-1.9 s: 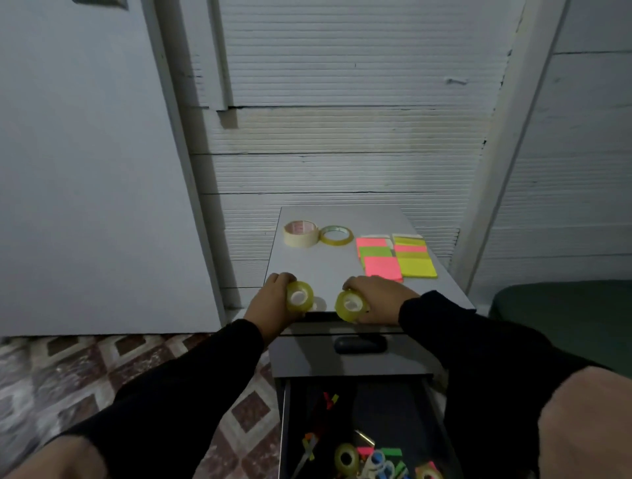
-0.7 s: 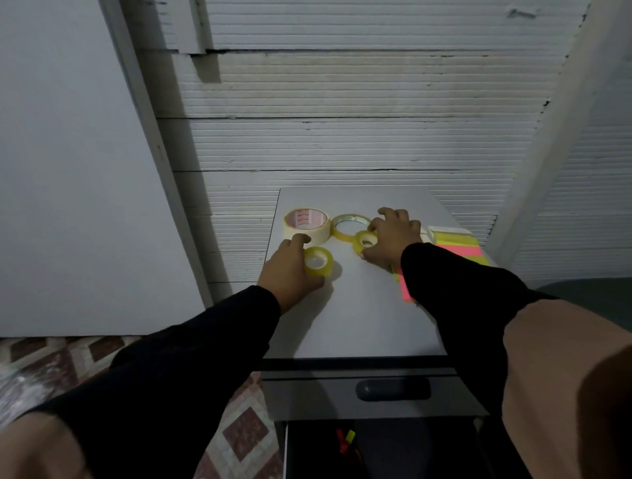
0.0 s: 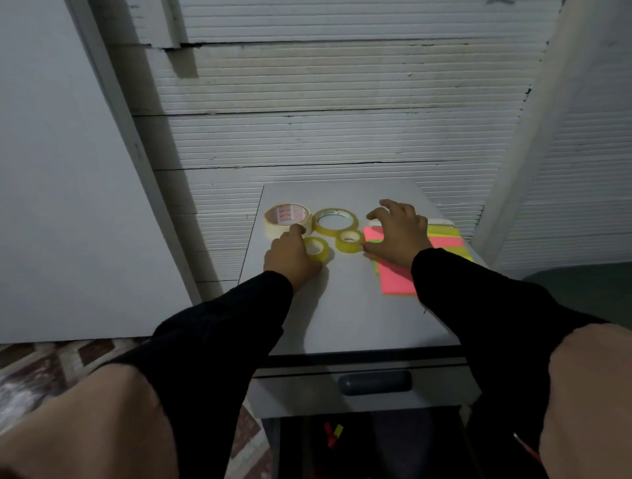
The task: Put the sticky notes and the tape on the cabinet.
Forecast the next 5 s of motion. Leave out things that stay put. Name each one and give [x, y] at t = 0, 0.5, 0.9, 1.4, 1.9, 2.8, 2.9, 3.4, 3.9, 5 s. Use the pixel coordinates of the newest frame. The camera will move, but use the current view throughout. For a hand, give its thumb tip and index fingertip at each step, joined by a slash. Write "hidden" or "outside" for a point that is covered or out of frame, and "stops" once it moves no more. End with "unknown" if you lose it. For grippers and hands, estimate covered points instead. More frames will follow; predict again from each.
small yellowish tape roll: outside outside outside outside outside outside outside outside outside [308, 296]
small yellowish tape roll: outside outside outside outside outside outside outside outside outside [370, 290]
left hand: [322, 259]/[302, 231] [324, 251]/[306, 233] [336, 266]/[312, 242] [377, 374]/[355, 350] outside outside outside outside outside/[348, 455] [315, 314]/[300, 263]
right hand: [361, 242]/[369, 212] [398, 247]/[409, 210] [410, 271]/[416, 229] [448, 377]/[437, 326] outside/[433, 474] outside outside outside outside/[414, 451] [371, 306]/[364, 262]

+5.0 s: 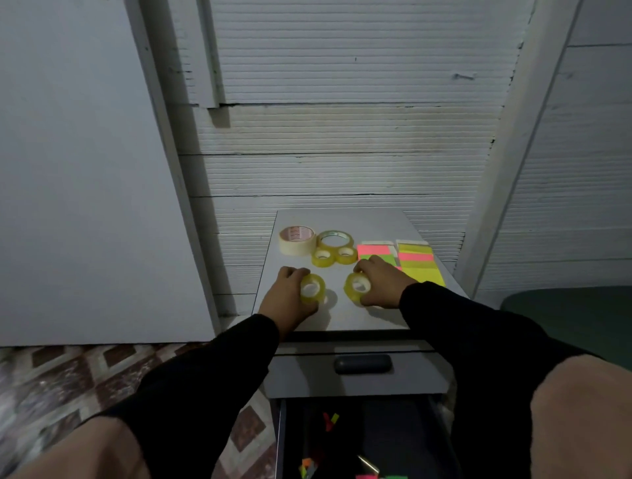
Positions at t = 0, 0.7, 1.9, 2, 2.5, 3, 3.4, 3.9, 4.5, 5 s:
small yellowish tape roll: [312, 289] [308, 260] [324, 252] stops
small yellowish tape roll: [357, 286] [346, 244] stops
left hand: [317, 302]/[307, 266] [316, 267]/[298, 234] [336, 257]/[313, 224] [335, 261]/[316, 229] [341, 341]/[332, 308] [334, 472]/[332, 426] outside outside outside outside
right hand: [358, 298]/[354, 268] [344, 254]/[349, 229] [371, 263]/[377, 236] [372, 265]/[377, 237] [390, 339]/[385, 300] [415, 472]/[399, 429] outside outside outside outside

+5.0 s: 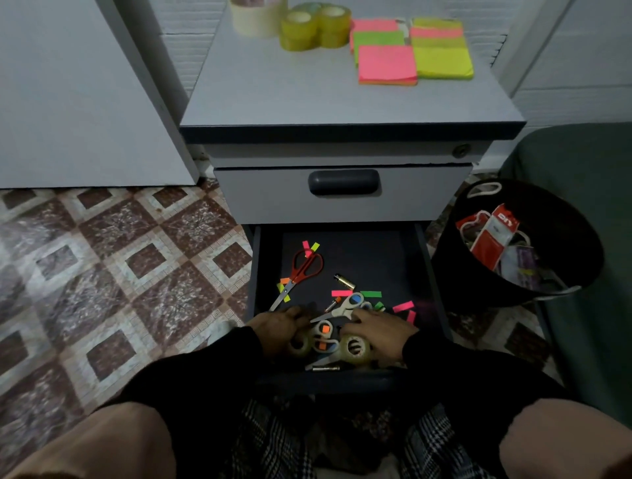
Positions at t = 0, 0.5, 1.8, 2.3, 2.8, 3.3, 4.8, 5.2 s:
small yellowish tape roll: [299, 343] [292, 269] [256, 61] [277, 50] [295, 53] stops
small yellowish tape roll: [355, 349] [358, 267] [333, 54] stops
left hand: [301, 342]/[314, 313] [294, 286]/[293, 244] [269, 78]/[246, 12] [289, 66]/[263, 7] [306, 54]/[271, 14] [310, 57]/[277, 3] [293, 324]/[290, 315] [295, 325]/[292, 318]
right hand: [361, 346]/[339, 328] [360, 281]/[349, 248] [324, 52]/[350, 34] [325, 36]/[351, 17] [365, 27]/[386, 3] [386, 49]/[402, 18] [376, 332]/[371, 319] [366, 337]/[358, 330]

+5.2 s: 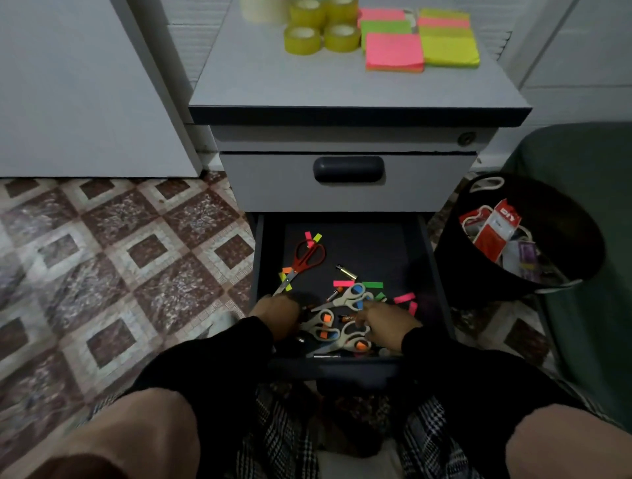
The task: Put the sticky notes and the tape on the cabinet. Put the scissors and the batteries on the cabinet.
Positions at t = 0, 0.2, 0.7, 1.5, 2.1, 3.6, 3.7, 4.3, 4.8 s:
white-handled scissors: [315, 326] [315, 326] [319, 330] [288, 241] [209, 105] [225, 44] [232, 47] [236, 42] [233, 51]
white-handled scissors: [345, 340] [345, 340] [349, 340] [379, 267] [323, 129] [277, 58] stops
left hand: [296, 312]/[294, 306] [302, 317]/[310, 303] [302, 312]/[303, 310] [286, 260]/[276, 263] [217, 138]/[203, 141] [230, 57]/[224, 53] [234, 56]/[227, 57] [235, 39]/[231, 47] [327, 133]/[316, 131]
right hand: [367, 326]/[359, 320] [362, 332]/[351, 323] [372, 322]/[358, 314] [397, 269]/[398, 255] [343, 143]/[368, 141] [308, 33]/[317, 35] [319, 40]/[330, 45] [343, 48]/[357, 50] [367, 114]/[377, 106]

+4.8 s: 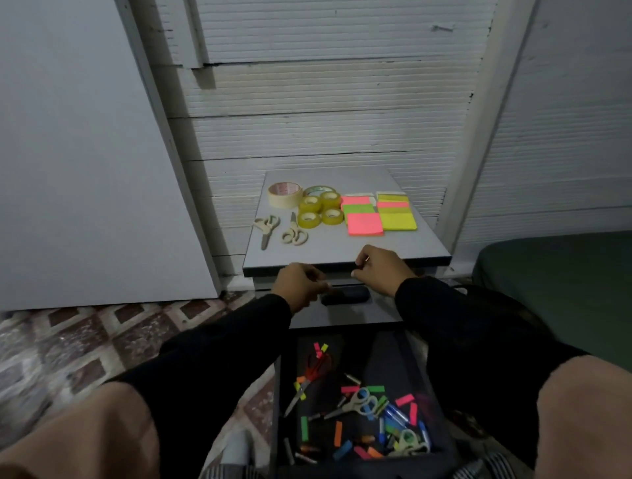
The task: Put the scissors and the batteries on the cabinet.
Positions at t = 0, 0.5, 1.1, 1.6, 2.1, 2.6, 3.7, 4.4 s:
white-handled scissors: [355, 405] [355, 405] [355, 405] [355, 405] [358, 405] [355, 428] [303, 313] [256, 230]
white-handled scissors: [406, 445] [406, 445] [406, 445] [406, 445] [406, 445] [407, 445] [370, 328] [301, 242]
left hand: [330, 283]/[323, 282] [328, 388]/[321, 378] [310, 418]/[308, 412] [335, 420]/[343, 407] [334, 412]/[340, 394] [331, 438]/[331, 443] [280, 349]/[282, 349] [247, 264]/[248, 262]
right hand: [352, 271]/[358, 265] [382, 374]/[383, 364] [408, 425]/[404, 422] [411, 437]/[402, 425] [408, 423]/[402, 419] [406, 415]/[404, 417] [383, 302]/[377, 308] [321, 239]/[321, 234]

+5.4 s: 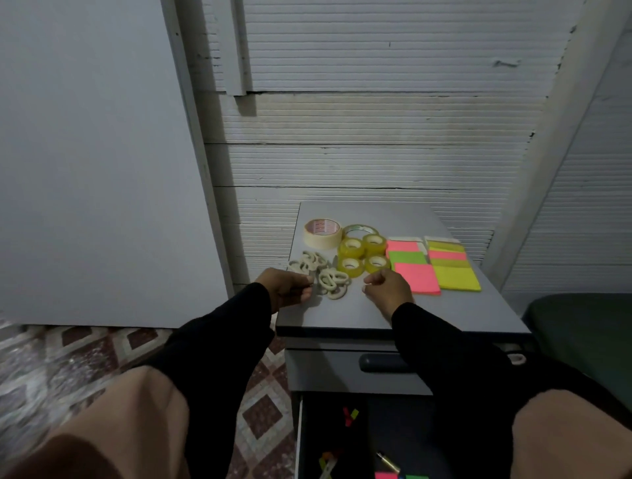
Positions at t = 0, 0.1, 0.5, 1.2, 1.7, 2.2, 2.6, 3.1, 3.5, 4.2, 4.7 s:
red-handled scissors: [336, 457] [336, 457] [336, 457] [336, 457] [336, 457] [336, 457] [338, 458] outside [377, 456] [364, 372] [332, 314]
left hand: [310, 283]/[311, 286] [313, 278]/[315, 281] [310, 275]/[311, 273] [343, 340]/[344, 348] [322, 432]/[319, 424] [311, 430]/[320, 433] [313, 425]/[312, 423] [312, 421]/[307, 418] [319, 427]/[311, 418] [293, 351]/[304, 360] [276, 287]/[277, 286]
right hand: [365, 287]/[366, 284] [373, 288]/[373, 284] [385, 292]/[385, 287] [405, 340]/[406, 340] [378, 436]/[374, 438] [364, 444]/[355, 440] [357, 439]/[340, 422] [368, 469]/[366, 453] [384, 461]/[394, 450] [384, 384]/[386, 373] [348, 318]/[351, 310]

